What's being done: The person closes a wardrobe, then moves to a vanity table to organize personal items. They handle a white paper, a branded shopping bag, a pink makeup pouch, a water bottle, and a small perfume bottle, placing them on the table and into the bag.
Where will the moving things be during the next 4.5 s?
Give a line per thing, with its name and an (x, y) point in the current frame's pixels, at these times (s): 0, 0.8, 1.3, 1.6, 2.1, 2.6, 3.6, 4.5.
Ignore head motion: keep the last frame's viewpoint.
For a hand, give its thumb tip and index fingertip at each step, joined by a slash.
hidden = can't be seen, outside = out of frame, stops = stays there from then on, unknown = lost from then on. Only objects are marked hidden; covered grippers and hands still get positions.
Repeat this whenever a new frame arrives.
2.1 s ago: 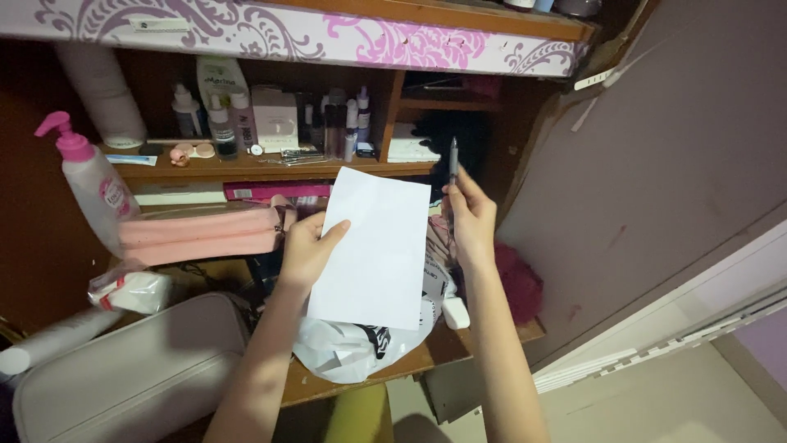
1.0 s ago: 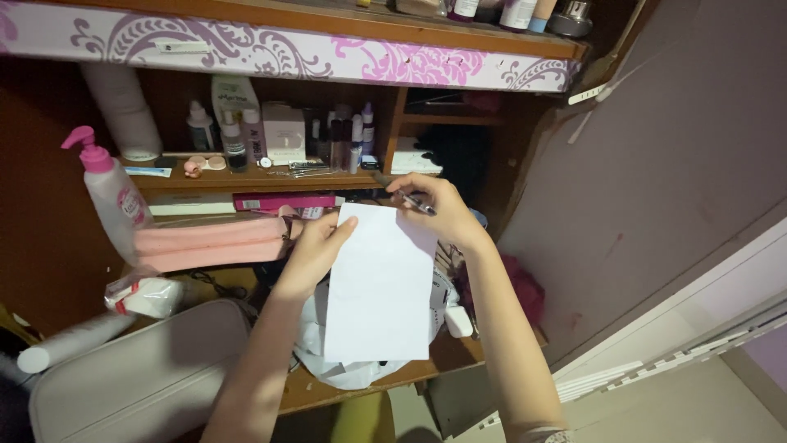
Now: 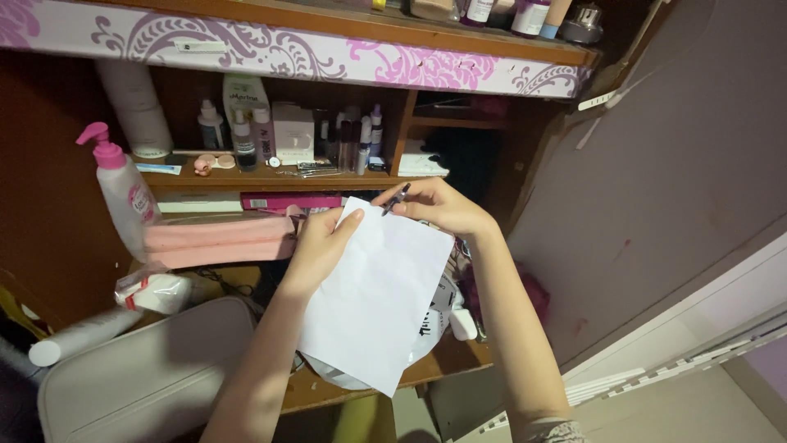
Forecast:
white sheet of paper: (375, 293) (373, 290) (418, 241) (418, 229) (446, 165) (491, 140) (465, 198) (454, 250)
dark grey pen: (396, 199) (390, 204) (455, 170) (470, 162) (518, 140) (571, 132) (568, 195) (525, 216)
white Devi Star plastic shopping bag: (428, 322) (428, 322) (428, 322) (371, 334) (391, 263) (404, 206) (373, 257) (361, 260)
left hand: (360, 212)/(362, 231) (362, 216)/(362, 233) (325, 370)/(340, 308) (343, 310)/(352, 302) (373, 202)/(389, 200) (391, 149)/(409, 131) (393, 206)/(393, 203) (410, 215)/(415, 200)
right hand: (389, 208)/(374, 200) (377, 218)/(375, 214) (431, 192)/(429, 182) (444, 176)/(445, 168) (498, 141)/(501, 135) (554, 127)/(558, 123) (523, 190)/(541, 185) (504, 212)/(504, 199)

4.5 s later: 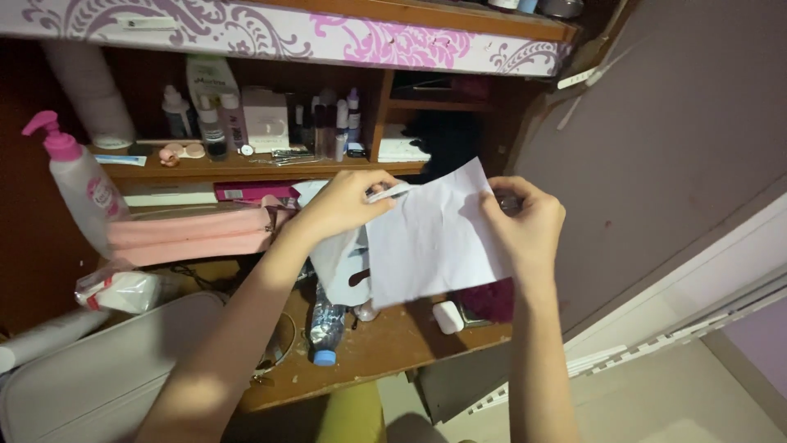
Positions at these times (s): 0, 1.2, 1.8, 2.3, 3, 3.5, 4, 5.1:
white sheet of paper: (437, 239) (413, 249) (419, 236) hidden hidden hidden hidden hidden
dark grey pen: (507, 202) (469, 220) hidden hidden hidden hidden hidden hidden
white Devi Star plastic shopping bag: (341, 252) (355, 240) (380, 223) (385, 224) (370, 232) (375, 233) (393, 193) (389, 187)
left hand: (391, 204)/(396, 188) (376, 225)/(398, 197) (388, 231)/(403, 200) (377, 220)/(397, 194) (359, 245)/(381, 239) (343, 196)/(373, 192) (306, 158)/(318, 131) (335, 148)/(338, 156)
right hand: (486, 198)/(486, 185) (463, 231)/(459, 215) (447, 219)/(437, 218) (400, 273)/(385, 254) (398, 265)/(398, 265) (398, 277)/(396, 205) (437, 207)/(428, 201) (455, 149)/(449, 161)

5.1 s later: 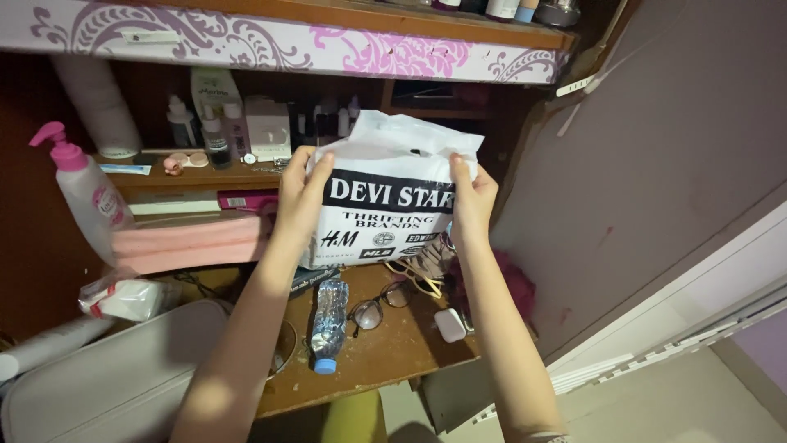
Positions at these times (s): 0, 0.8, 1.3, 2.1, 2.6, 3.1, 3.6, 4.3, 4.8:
white Devi Star plastic shopping bag: (387, 194) (375, 196) (378, 197) (363, 205) (334, 221) (383, 178) (366, 199) (356, 196) (349, 194)
left hand: (333, 157)/(336, 164) (348, 186)/(334, 177) (313, 179)/(299, 168) (306, 167)/(296, 168) (311, 193)/(316, 171) (295, 162)/(290, 152) (330, 188)/(322, 188) (300, 199)/(313, 199) (302, 211)/(323, 205)
right hand: (453, 157)/(448, 168) (425, 184)/(428, 151) (439, 192)/(455, 183) (426, 188)/(445, 163) (364, 238)/(353, 209) (417, 175)/(415, 183) (419, 193)/(402, 206) (403, 185)/(372, 198) (377, 197)/(378, 201)

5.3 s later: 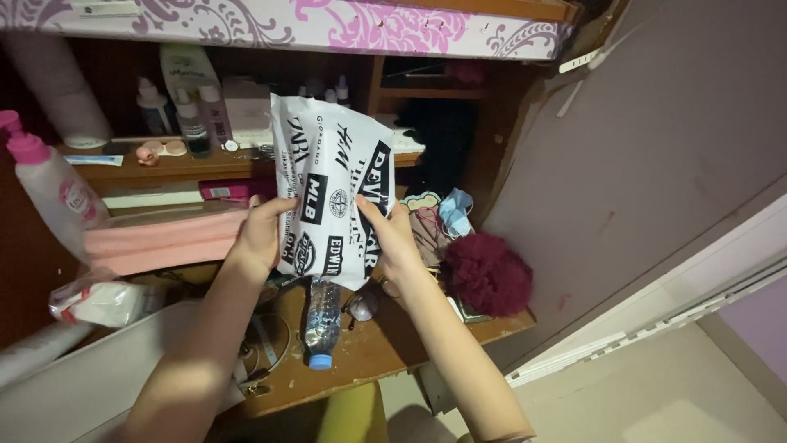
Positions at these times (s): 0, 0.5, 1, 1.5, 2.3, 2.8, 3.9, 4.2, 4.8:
white Devi Star plastic shopping bag: (333, 191) (296, 165) (202, 136) (216, 137) (213, 137) (222, 138) (267, 167) (272, 165) (279, 169)
purple hair roller: (369, 227) (369, 227) (369, 227) (368, 228) (365, 234) (361, 259) (364, 271) stops
left hand: (300, 204)/(307, 192) (261, 182)/(267, 167) (165, 165)/(168, 129) (176, 166)/(184, 135) (178, 164)/(186, 139) (185, 165)/(193, 141) (247, 172)/(257, 169) (241, 182)/(259, 157) (259, 171)/(269, 171)
right hand: (355, 191)/(363, 191) (398, 186)/(393, 178) (357, 248)/(346, 224) (373, 244)/(369, 218) (364, 258)/(366, 228) (364, 275)/(360, 251) (358, 216)/(363, 199) (358, 207)/(367, 189) (354, 185)/(358, 177)

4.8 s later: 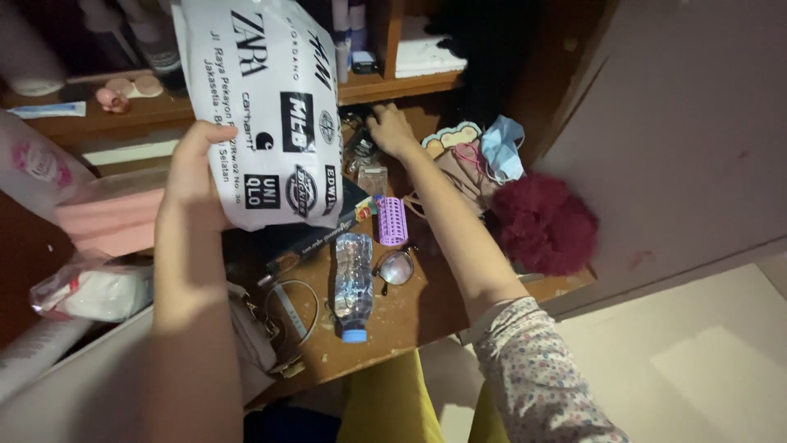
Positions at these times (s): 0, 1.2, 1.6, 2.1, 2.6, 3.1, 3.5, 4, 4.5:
white Devi Star plastic shopping bag: (268, 113) (332, 125) (400, 121) (455, 161) stops
small light-blue finger counter: hidden hidden hidden (598, 124) (358, 117) (234, 101) (203, 92) stops
left hand: (242, 117)/(258, 116) (307, 125)/(321, 131) (331, 143)/(329, 122) (329, 150)/(341, 136) (299, 130)/(305, 105) (135, 106)/(166, 82) (148, 109)/(183, 90) (161, 107)/(187, 91) (172, 104)/(188, 88)
right hand: (369, 119)/(373, 108) (395, 130)/(366, 139) (458, 117)/(467, 114) (580, 122)/(591, 126) (353, 136)/(356, 102) (239, 113)/(229, 91) (210, 102)/(201, 82) (216, 107)/(210, 83) (214, 99)/(211, 81)

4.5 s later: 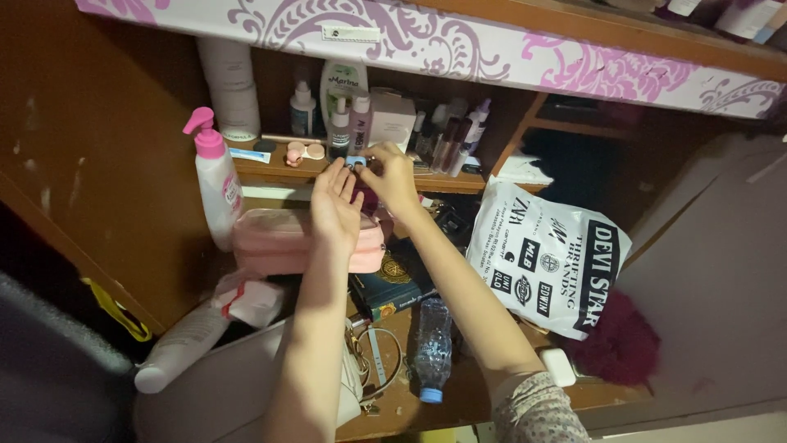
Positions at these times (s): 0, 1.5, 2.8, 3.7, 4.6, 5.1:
white Devi Star plastic shopping bag: (547, 256) (544, 255) (497, 225) (454, 231) (537, 222) (506, 252)
left hand: (333, 166)/(339, 155) (408, 189)/(413, 174) (458, 242)/(459, 210) (431, 258)/(448, 218) (458, 220)/(435, 177) (445, 233)/(456, 196)
right hand: (356, 167)/(358, 154) (497, 314)/(494, 253) (531, 288)/(558, 250) (513, 274)/(472, 275) (614, 227)/(616, 204) (542, 260)/(526, 236)

